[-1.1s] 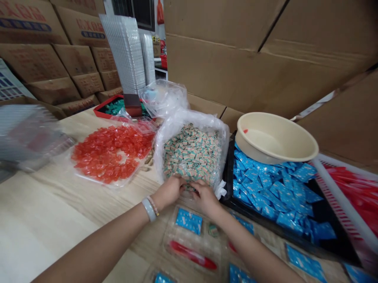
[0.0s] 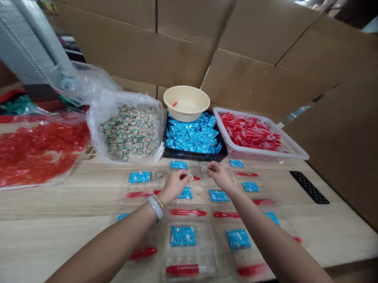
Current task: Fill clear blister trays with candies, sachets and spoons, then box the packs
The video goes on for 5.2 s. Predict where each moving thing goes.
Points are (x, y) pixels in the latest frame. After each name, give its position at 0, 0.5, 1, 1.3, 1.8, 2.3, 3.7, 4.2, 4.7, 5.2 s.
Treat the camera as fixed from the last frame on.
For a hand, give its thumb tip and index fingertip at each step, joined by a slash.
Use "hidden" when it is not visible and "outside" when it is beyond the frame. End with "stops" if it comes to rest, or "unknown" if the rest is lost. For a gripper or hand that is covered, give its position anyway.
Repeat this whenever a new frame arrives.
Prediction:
small beige and green sachet: (204, 168) (193, 170) (190, 167) stops
small beige and green sachet: (190, 176) (192, 168) (190, 166) (196, 176) (207, 195) (207, 199) (190, 185) hidden hidden hidden
left hand: (192, 177)/(193, 177) (192, 171)/(193, 171) (191, 169)/(192, 171) (198, 178)/(200, 176) (203, 196)/(207, 200) (198, 193)/(199, 183) (135, 151)/(137, 148) (122, 153)/(124, 148) (121, 152)/(125, 151) (119, 153)/(124, 152)
right hand: (204, 168)/(207, 169) (197, 167)/(193, 166) (196, 168)/(189, 166) (200, 181)/(194, 174) (205, 196)/(207, 195) (205, 196)/(206, 195) (157, 120)/(162, 126) unknown

